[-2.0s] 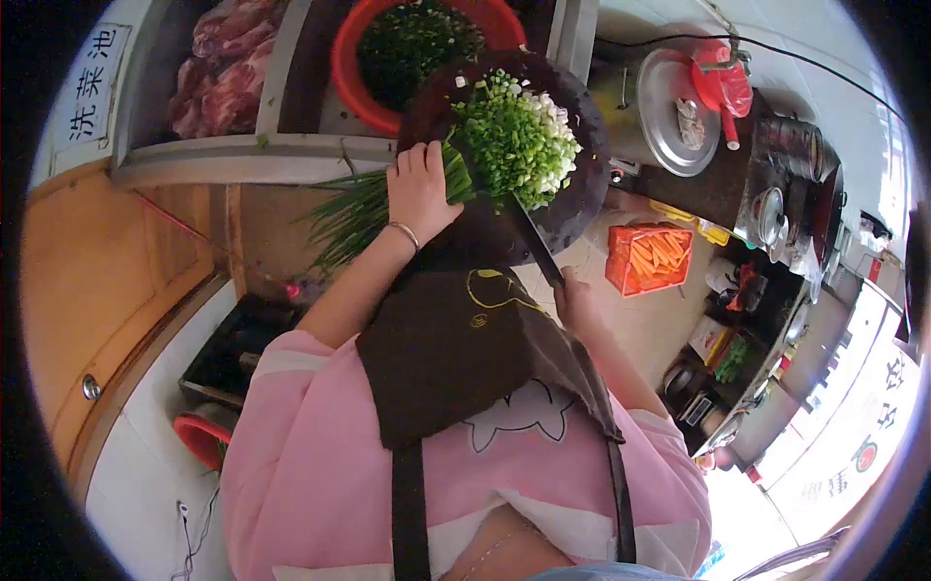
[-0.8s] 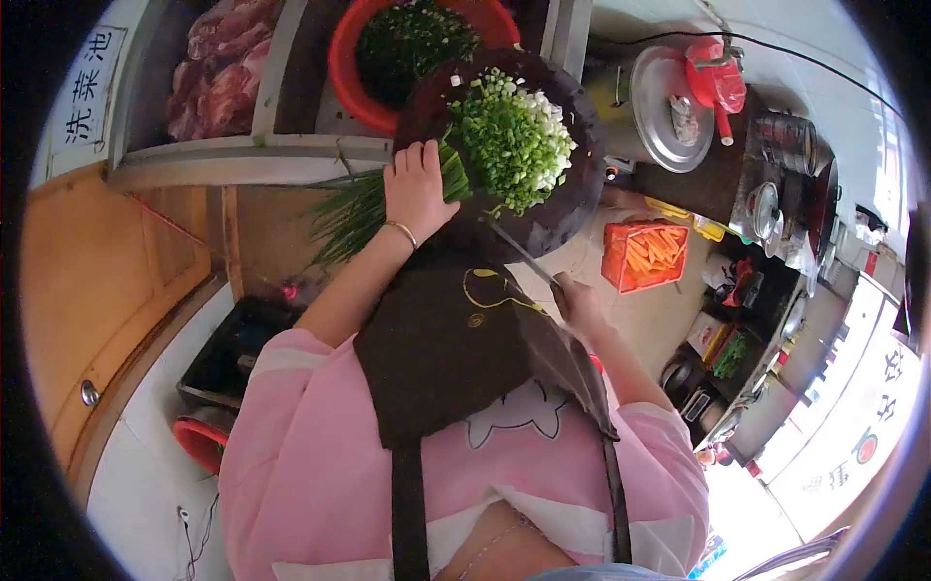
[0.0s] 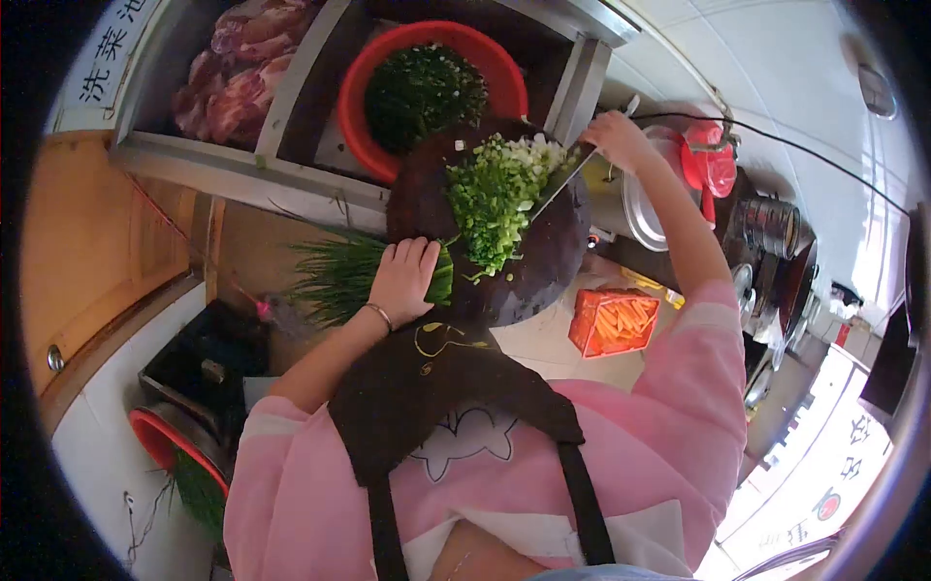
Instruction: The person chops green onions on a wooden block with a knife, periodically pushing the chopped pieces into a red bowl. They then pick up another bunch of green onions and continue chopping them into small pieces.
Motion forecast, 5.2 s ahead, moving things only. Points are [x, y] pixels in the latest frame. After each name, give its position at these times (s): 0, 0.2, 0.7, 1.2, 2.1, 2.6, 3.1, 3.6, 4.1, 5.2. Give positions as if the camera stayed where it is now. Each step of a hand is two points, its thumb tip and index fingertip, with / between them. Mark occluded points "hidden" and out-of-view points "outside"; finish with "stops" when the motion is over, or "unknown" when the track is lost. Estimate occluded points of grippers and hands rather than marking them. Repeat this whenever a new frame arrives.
steel cleaver: [561, 177] [543, 121] [512, 282] [481, 225] [480, 87] [554, 185] [559, 212] [540, 222] [499, 133] [489, 115]
bunch of green onions: [372, 276] [371, 273] [368, 272] [366, 281] [436, 254] stops
short white green onion stalk: hidden hidden hidden hidden hidden hidden [391, 49] [468, 132] [488, 161] [491, 160]
pile of chopped green onions: [500, 196] [491, 182] [483, 187] [479, 172] [520, 140] stops
left hand: [432, 297]/[434, 240] [424, 298]/[438, 247] [415, 291]/[434, 250] [416, 294]/[428, 250] [450, 177]/[444, 162] [428, 154]/[428, 148] [401, 67]/[397, 63] [454, 149]/[455, 137] [474, 173]/[474, 166] [483, 171]/[476, 164]
right hand: [595, 143]/[590, 139] [589, 96]/[581, 91] [539, 312]/[543, 303] [524, 235]/[531, 226] [506, 116]/[515, 112] [546, 227]/[547, 233] [553, 254]/[554, 262] [550, 271]/[556, 272] [518, 190]/[526, 188] [511, 172]/[521, 167]

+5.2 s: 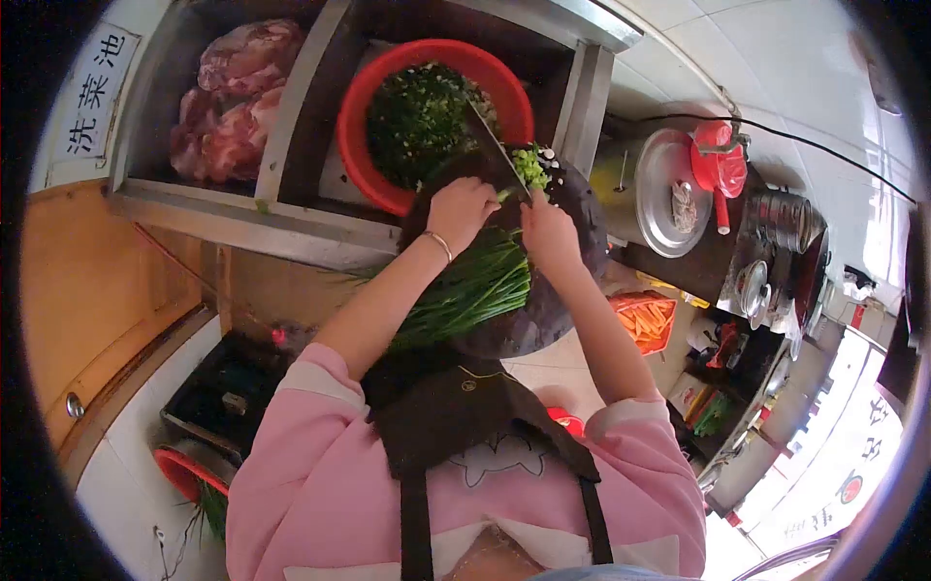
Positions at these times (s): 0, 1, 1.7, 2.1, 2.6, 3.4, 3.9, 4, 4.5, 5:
steel cleaver: [496, 148] [478, 122] [488, 144] [480, 138] [469, 123] [469, 120] [478, 162] [470, 162] [544, 180] [528, 225]
bunch of green onions: [458, 290] [458, 290] [458, 290] [458, 290] [458, 290] [458, 290] [458, 290] [458, 290] [443, 281] [441, 299]
pile of chopped green onions: [532, 167] [532, 167] [532, 167] [532, 167] [532, 167] [532, 167] [532, 167] [532, 167] [524, 208] [524, 179]
left hand: [495, 208]/[486, 201] [478, 220]/[486, 209] [482, 215]/[482, 210] [487, 210]/[486, 206] [485, 213]/[484, 208] [489, 205]/[480, 193] [478, 213]/[474, 206] [480, 210]/[477, 205] [516, 297]/[494, 221] [499, 321]/[509, 259]
right hand: [525, 208]/[534, 201] [505, 178]/[514, 170] [517, 201]/[527, 196] [512, 197]/[522, 190] [497, 179]/[507, 173] [498, 175]/[507, 169] [516, 217]/[522, 205] [509, 215]/[515, 204] [576, 239]/[580, 225] [578, 239]/[580, 229]

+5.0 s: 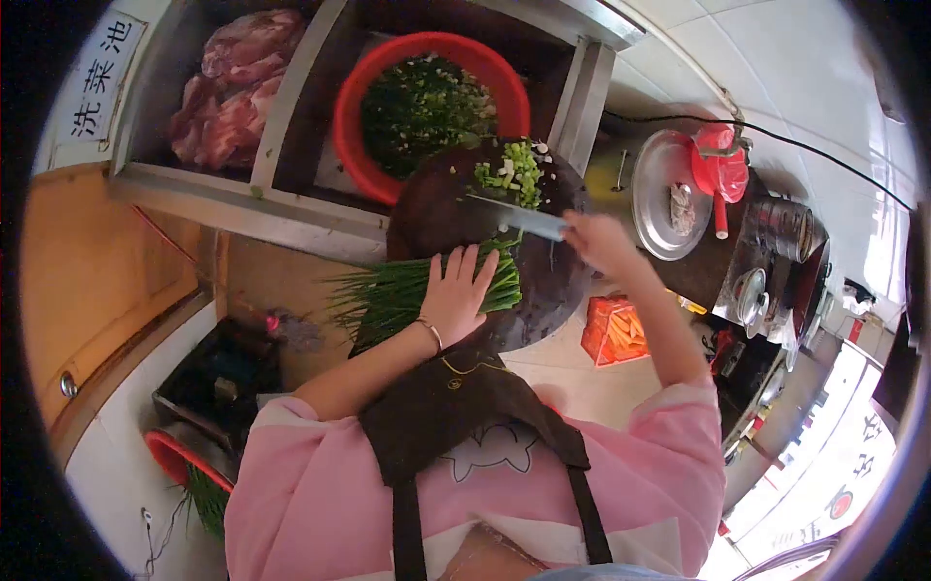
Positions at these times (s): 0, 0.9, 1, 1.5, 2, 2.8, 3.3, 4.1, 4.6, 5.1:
steel cleaver: [516, 219] [521, 258] [528, 235] [470, 83] [527, 221] [550, 264] [514, 207] [536, 265] [513, 225] [515, 186]
bunch of green onions: [429, 290] [429, 299] [429, 299] [431, 294] [444, 261] [444, 262] [440, 262] [443, 261] [439, 262] [435, 263]
left hand: [483, 315]/[495, 252] [473, 327]/[499, 276] [474, 326]/[500, 276] [481, 316]/[499, 256] [504, 293]/[502, 204] [498, 289]/[500, 224] [498, 286]/[498, 225] [497, 291]/[494, 221] [498, 285]/[492, 223] [496, 293]/[491, 226]
right hand: [568, 235]/[570, 225] [571, 261]/[568, 251] [577, 236]/[574, 226] [533, 110]/[534, 98] [558, 272]/[562, 264] [564, 327]/[571, 322] [535, 273]/[538, 268] [550, 329]/[558, 325] [532, 293]/[538, 284] [529, 247]/[538, 242]

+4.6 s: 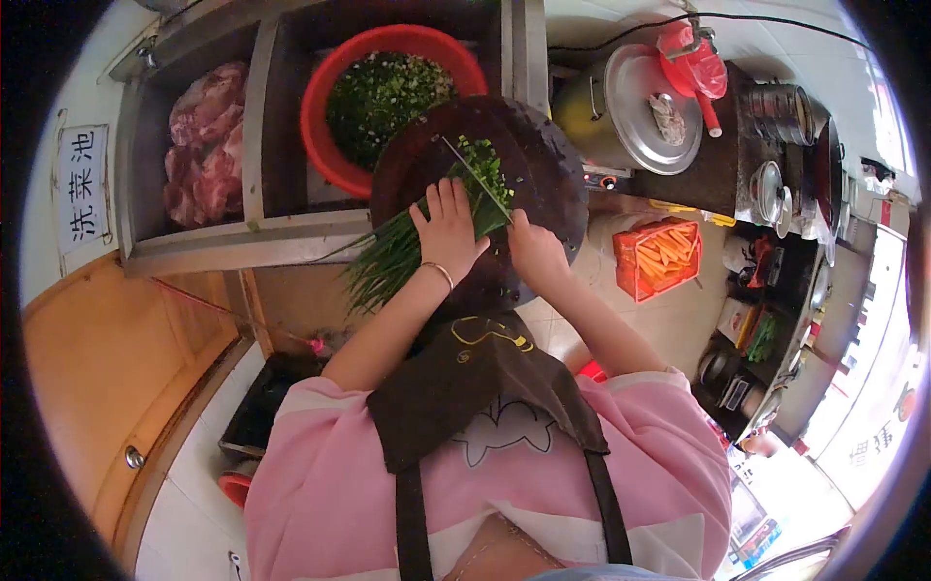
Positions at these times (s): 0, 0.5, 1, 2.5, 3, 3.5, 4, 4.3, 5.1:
steel cleaver: [476, 177] [459, 139] [501, 219] [443, 166] [469, 199] [430, 170] [469, 206] [443, 184] [459, 216]
bunch of green onions: [425, 235] [419, 242] [417, 242] [407, 245] [403, 246] [407, 247] [401, 255] stops
left hand: [482, 239]/[453, 181] [480, 247]/[449, 184] [472, 252]/[443, 193] [466, 246]/[438, 193] [461, 254]/[423, 194] [462, 253]/[435, 201] [454, 259]/[421, 203] stops
right hand: [516, 237]/[519, 227] [493, 193]/[503, 185] [534, 277]/[541, 270] [474, 221]/[482, 214] [509, 264]/[520, 255] [467, 228]/[475, 217] [501, 268]/[514, 261] [479, 239]/[487, 232] [488, 272]/[497, 267]

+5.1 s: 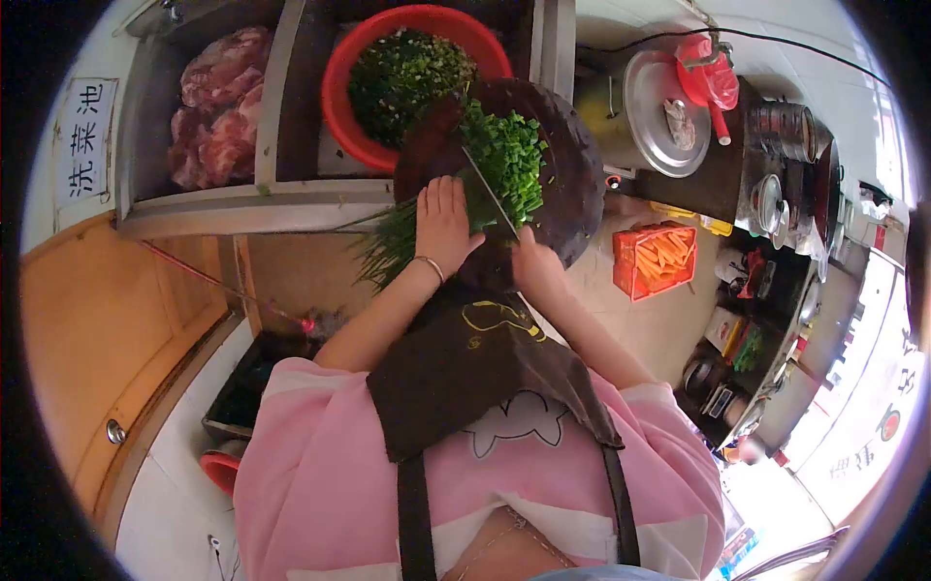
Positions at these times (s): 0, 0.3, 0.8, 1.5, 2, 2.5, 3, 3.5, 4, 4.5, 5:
steel cleaver: [489, 190] [458, 134] [502, 199] [489, 162] [447, 133] [488, 208] [450, 128] [450, 173] [479, 156] [441, 136] [481, 201]
left hand: [479, 232]/[456, 180] [479, 233]/[458, 183] [482, 226]/[460, 171] [471, 237]/[446, 178] [472, 237]/[456, 187] [465, 239]/[441, 189] [462, 243]/[439, 192] [462, 243]/[442, 198] [471, 236]/[448, 185] [470, 231]/[453, 187] [463, 236]/[445, 192]
right hand: [514, 248]/[523, 244] [483, 187]/[495, 181] [531, 255]/[541, 249] [519, 222]/[527, 214] [476, 186]/[485, 180] [516, 261]/[525, 254] [482, 179]/[491, 173] [479, 228]/[490, 222] [508, 216]/[521, 210] [469, 186]/[480, 179] [509, 254]/[517, 244]

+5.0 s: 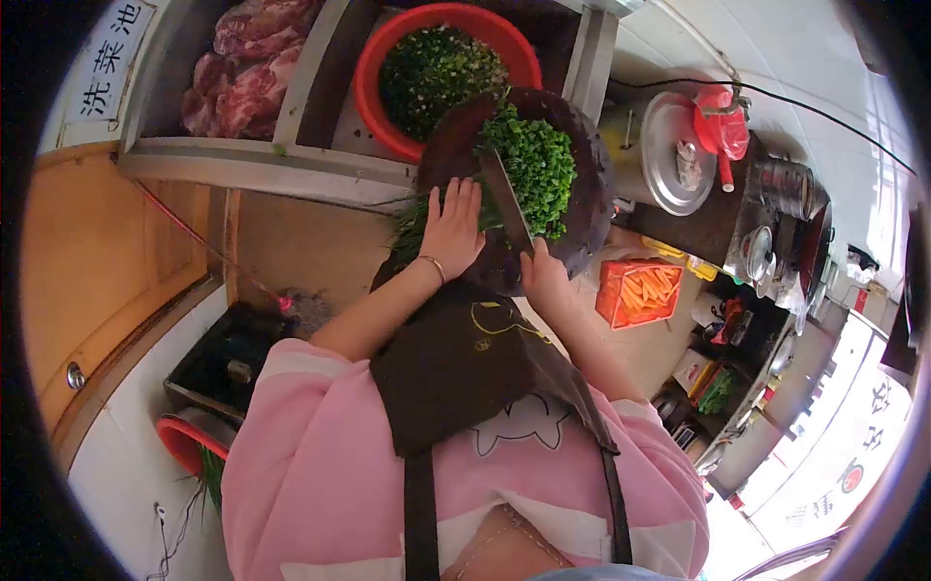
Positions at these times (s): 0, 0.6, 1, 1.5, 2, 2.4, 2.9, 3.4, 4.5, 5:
steel cleaver: [506, 200] [496, 175] [470, 140] [500, 198] [480, 132] [485, 187] [499, 142] [465, 126] [485, 194] [474, 127]
left hand: [482, 232]/[474, 185] [477, 237]/[465, 186] [474, 235]/[469, 191] [475, 232]/[466, 185] [474, 236]/[463, 188] [464, 234]/[458, 191] [475, 228]/[468, 184] [473, 228]/[470, 188] [448, 237]/[449, 202] [451, 231]/[459, 198]
right hand: [525, 255]/[533, 248] [517, 235]/[528, 230] [489, 197]/[500, 193] [517, 254]/[528, 249] [500, 185]/[510, 181] [501, 242]/[510, 239] [517, 202]/[528, 197] [487, 176]/[496, 169] [505, 248]/[515, 242] [489, 175]/[500, 168]

